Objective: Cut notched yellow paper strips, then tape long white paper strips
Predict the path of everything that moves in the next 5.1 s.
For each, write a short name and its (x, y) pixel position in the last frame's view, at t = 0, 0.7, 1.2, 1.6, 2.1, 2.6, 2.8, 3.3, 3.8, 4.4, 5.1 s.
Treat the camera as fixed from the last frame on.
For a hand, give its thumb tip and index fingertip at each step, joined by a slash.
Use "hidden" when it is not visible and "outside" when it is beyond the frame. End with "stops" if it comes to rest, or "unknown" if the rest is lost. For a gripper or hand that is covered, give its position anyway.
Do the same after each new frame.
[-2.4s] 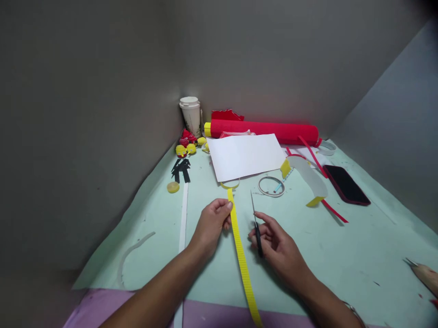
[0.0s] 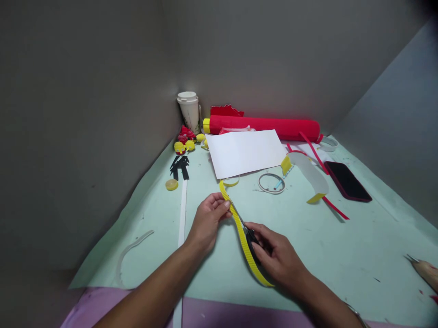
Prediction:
black-handled scissors: (246, 231) (247, 230) (247, 228) (248, 228) (255, 223) (250, 227) stops
right hand: (252, 245)/(243, 228) (252, 245)/(243, 227) (253, 245)/(244, 226) (254, 245)/(245, 226) (257, 232)/(250, 217) (256, 242)/(247, 223) (256, 242)/(246, 225) stops

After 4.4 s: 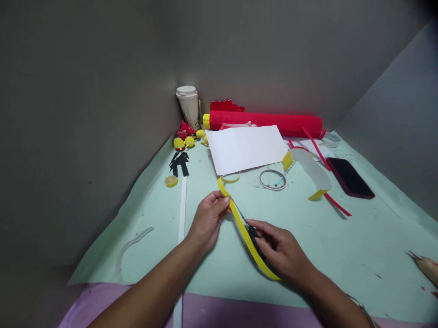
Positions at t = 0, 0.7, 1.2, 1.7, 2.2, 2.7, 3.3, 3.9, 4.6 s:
yellow corrugated paper strip: (244, 233) (245, 233) (246, 234) (245, 234) (245, 235) (250, 235) (254, 233) (257, 234) (259, 233)
black-handled scissors: (248, 227) (249, 227) (249, 225) (249, 226) (249, 226) (257, 219) (258, 213) stops
left hand: (233, 197)/(230, 197) (233, 198)/(231, 197) (232, 198)/(231, 198) (233, 197)/(231, 197) (234, 199)/(232, 199) (232, 198)/(236, 196) (238, 206)/(239, 198) (233, 202)/(236, 188) (236, 200)/(235, 187)
right hand: (255, 241)/(244, 223) (255, 240)/(245, 223) (255, 237)/(246, 222) (255, 240)/(245, 222) (255, 241)/(245, 224) (259, 225)/(252, 216) (253, 236)/(256, 204) (254, 234)/(254, 205) (254, 232)/(253, 206)

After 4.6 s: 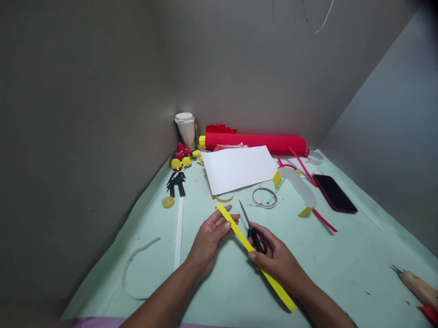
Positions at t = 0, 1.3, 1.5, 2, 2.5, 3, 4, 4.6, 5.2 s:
yellow corrugated paper strip: (254, 254) (248, 248) (249, 250) (247, 249) (242, 238) (240, 234) stops
left hand: (232, 222)/(231, 208) (226, 217)/(225, 207) (226, 216)/(226, 207) (246, 236)/(245, 229) (243, 230)/(242, 224) (240, 227)/(238, 222) (245, 238)/(245, 231) stops
right hand: (250, 253)/(248, 225) (257, 248)/(252, 225) (255, 253)/(251, 225) (251, 249)/(251, 223) stops

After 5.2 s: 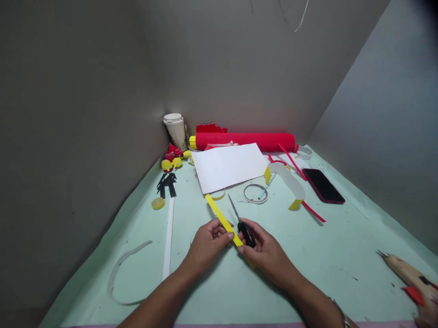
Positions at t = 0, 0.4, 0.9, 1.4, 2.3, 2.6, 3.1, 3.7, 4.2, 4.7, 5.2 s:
yellow corrugated paper strip: (229, 229) (229, 229) (229, 229) (229, 229) (229, 229) (229, 229) (228, 228) (222, 223) stops
black-handled scissors: (241, 223) (240, 223) (240, 223) (240, 224) (240, 224) (240, 224) (240, 223) (243, 219) (248, 216) stops
left hand: (235, 234)/(234, 229) (235, 235)/(234, 229) (235, 234)/(234, 228) (234, 234)/(234, 228) (235, 235)/(234, 228) (235, 234)/(234, 228) (235, 234)/(233, 229) (227, 224)/(225, 222) (225, 222)/(222, 220) (225, 222)/(223, 219) (222, 220)/(221, 217)
right hand: (240, 248)/(239, 221) (240, 248)/(238, 222) (239, 247)/(238, 221) (240, 247)/(238, 222) (240, 247)/(238, 222) (240, 247)/(238, 222) (240, 247)/(238, 221) (242, 238)/(242, 220) (245, 233)/(248, 217) stops

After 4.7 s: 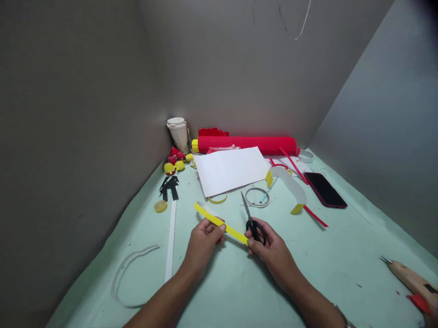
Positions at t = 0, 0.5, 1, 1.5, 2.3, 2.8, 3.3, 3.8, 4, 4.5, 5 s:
yellow corrugated paper strip: (223, 226) (223, 226) (222, 224) (223, 223) (224, 223) (223, 225) (224, 225) (227, 230) (232, 234) (228, 217) (220, 236)
black-handled scissors: (250, 220) (251, 220) (251, 219) (250, 220) (242, 231) (247, 227) (266, 214) (265, 215) (271, 215) (263, 215) (248, 233)
left hand: (227, 225)/(225, 223) (225, 223)/(223, 220) (225, 221)/(225, 222) (232, 231)/(230, 226) (231, 230)/(230, 228) (224, 224)/(226, 224) (229, 227)/(229, 234) (228, 242)/(234, 234) (230, 237)/(235, 230) (227, 228)/(228, 228) (211, 216)/(209, 218)
right hand: (248, 237)/(250, 221) (249, 236)/(250, 221) (249, 236)/(250, 221) (248, 238)/(249, 221) (244, 250)/(240, 229) (247, 244)/(245, 227) (261, 224)/(262, 220) (261, 225)/(262, 221) (266, 224)/(268, 219) (261, 234)/(263, 215) (244, 248)/(245, 226)

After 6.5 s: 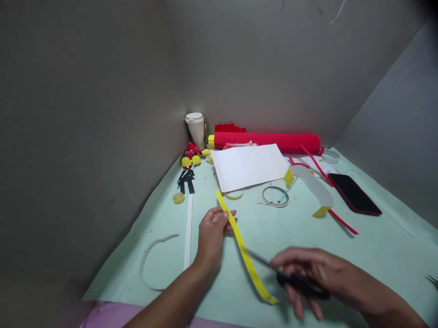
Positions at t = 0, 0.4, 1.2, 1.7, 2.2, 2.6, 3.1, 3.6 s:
black-handled scissors: hidden (270, 227) (261, 241) (259, 244) stops
left hand: (228, 211)/(226, 212) (234, 215)/(233, 214) stops

